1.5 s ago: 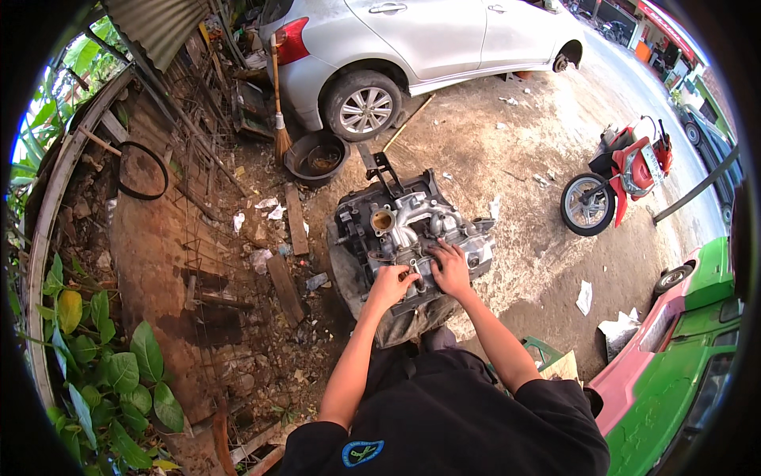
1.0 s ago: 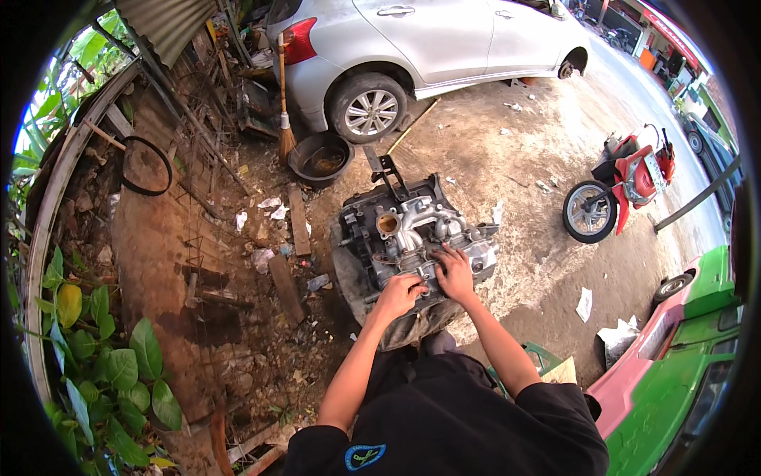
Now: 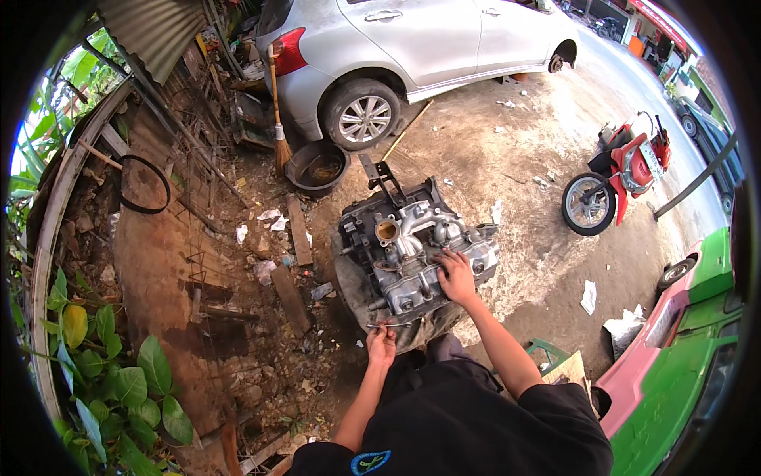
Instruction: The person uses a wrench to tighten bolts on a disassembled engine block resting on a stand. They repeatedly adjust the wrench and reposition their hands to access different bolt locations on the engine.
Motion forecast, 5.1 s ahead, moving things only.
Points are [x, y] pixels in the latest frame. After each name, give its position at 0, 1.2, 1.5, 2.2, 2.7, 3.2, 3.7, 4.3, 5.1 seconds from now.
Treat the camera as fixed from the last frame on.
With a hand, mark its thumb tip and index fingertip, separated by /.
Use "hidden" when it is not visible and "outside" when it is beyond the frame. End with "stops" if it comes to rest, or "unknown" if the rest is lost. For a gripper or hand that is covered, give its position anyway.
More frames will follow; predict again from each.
small silver ring wrench: [383, 326] [426, 283] [428, 285] [422, 285] [381, 318] [393, 294] [423, 287] [380, 312] [399, 286]
left hand: [381, 322]/[383, 323] [428, 279]/[426, 287] [429, 280]/[427, 289] [418, 287]/[421, 291] [377, 318]/[380, 316] [393, 291]/[398, 291] [422, 288]/[425, 288] [382, 312]/[385, 311] [402, 285]/[406, 286]

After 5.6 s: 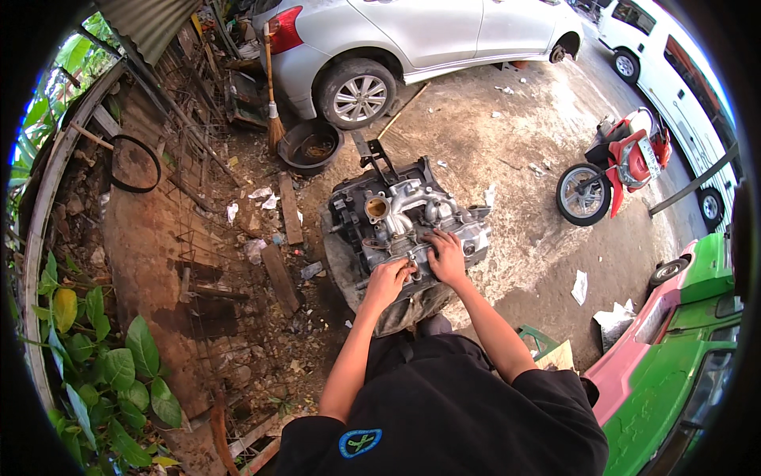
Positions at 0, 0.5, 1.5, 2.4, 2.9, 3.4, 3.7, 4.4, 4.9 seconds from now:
small silver ring wrench: [409, 263] [407, 263] [397, 265] [370, 287] [374, 282] [366, 294] [365, 301] [402, 265] [414, 266]
left hand: [410, 268]/[409, 263] [407, 268]/[406, 261] [402, 270]/[401, 255] [381, 288]/[375, 287] [377, 281]/[379, 281] [367, 291]/[368, 289] [360, 303]/[362, 301] [407, 266]/[411, 260] [414, 270]/[417, 269]

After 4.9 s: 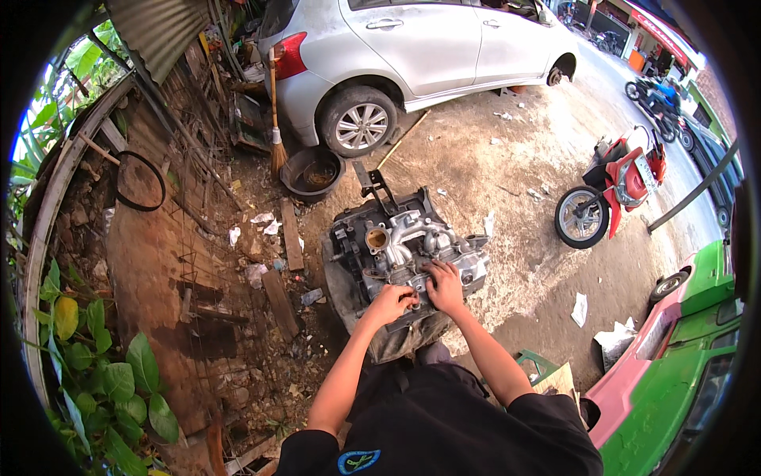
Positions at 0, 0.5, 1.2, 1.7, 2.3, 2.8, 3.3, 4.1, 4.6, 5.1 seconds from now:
small silver ring wrench: [413, 295] [371, 329] [385, 303] [402, 302] [399, 306] [394, 311] [397, 302] [398, 298] [392, 299] [373, 335]
left hand: [413, 299]/[416, 298] [369, 329]/[373, 325] [386, 301]/[390, 302] [402, 303]/[401, 297] [397, 311]/[396, 300] [393, 316]/[396, 306] [394, 307]/[396, 297] [396, 305]/[401, 296] [397, 308]/[397, 300] [378, 335]/[371, 332]

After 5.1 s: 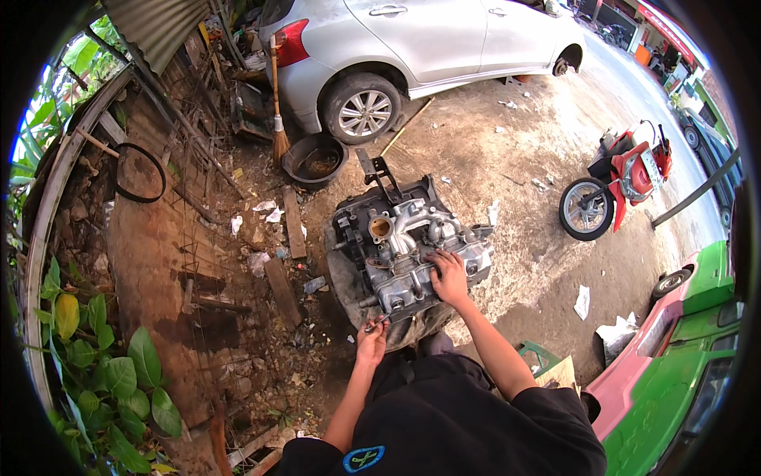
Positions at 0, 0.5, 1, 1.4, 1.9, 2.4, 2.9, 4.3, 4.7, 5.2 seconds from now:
small silver ring wrench: [376, 325] [369, 316] [373, 288] [407, 277] [418, 282] [416, 283] [412, 283] [408, 289] [367, 317] [367, 301]
left hand: [381, 325]/[374, 322] [367, 317]/[366, 313] [372, 282]/[382, 284] [411, 276]/[411, 280] [423, 285]/[421, 288] [420, 285]/[418, 289] [413, 282]/[412, 286] [407, 290]/[410, 292] [361, 316]/[365, 312] [363, 295]/[371, 296]

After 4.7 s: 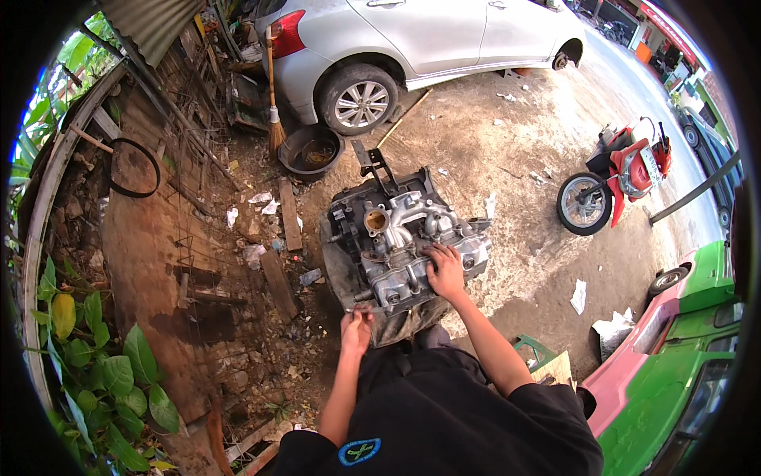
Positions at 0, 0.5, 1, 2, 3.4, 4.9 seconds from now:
small silver ring wrench: [363, 311] [363, 294] [397, 277] [403, 279] [369, 300] [398, 279]
left hand: [357, 309]/[361, 306] [358, 289]/[366, 289] [402, 277]/[405, 277] [405, 279]/[408, 279] [365, 298]/[369, 298] [399, 280]/[401, 281]

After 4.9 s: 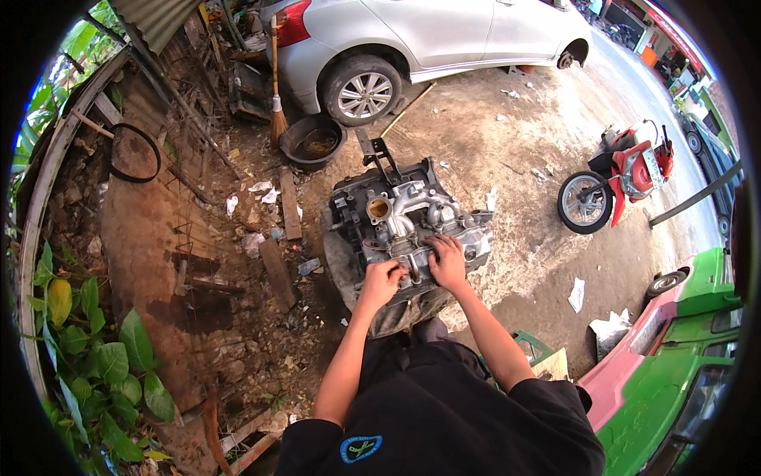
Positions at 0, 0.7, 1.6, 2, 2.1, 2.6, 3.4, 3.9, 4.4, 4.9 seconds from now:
small silver ring wrench: [398, 269] [362, 293] [411, 263] [415, 265] [414, 264] [414, 269] [360, 294] [395, 264] [410, 267] [415, 268]
left hand: [400, 270]/[402, 271] [354, 291]/[359, 290] [413, 265]/[416, 264] [418, 269]/[416, 269] [418, 268]/[416, 268] [415, 272]/[417, 269] [351, 293]/[355, 292] [398, 265]/[402, 263] [410, 269]/[412, 266] [414, 273]/[415, 269]

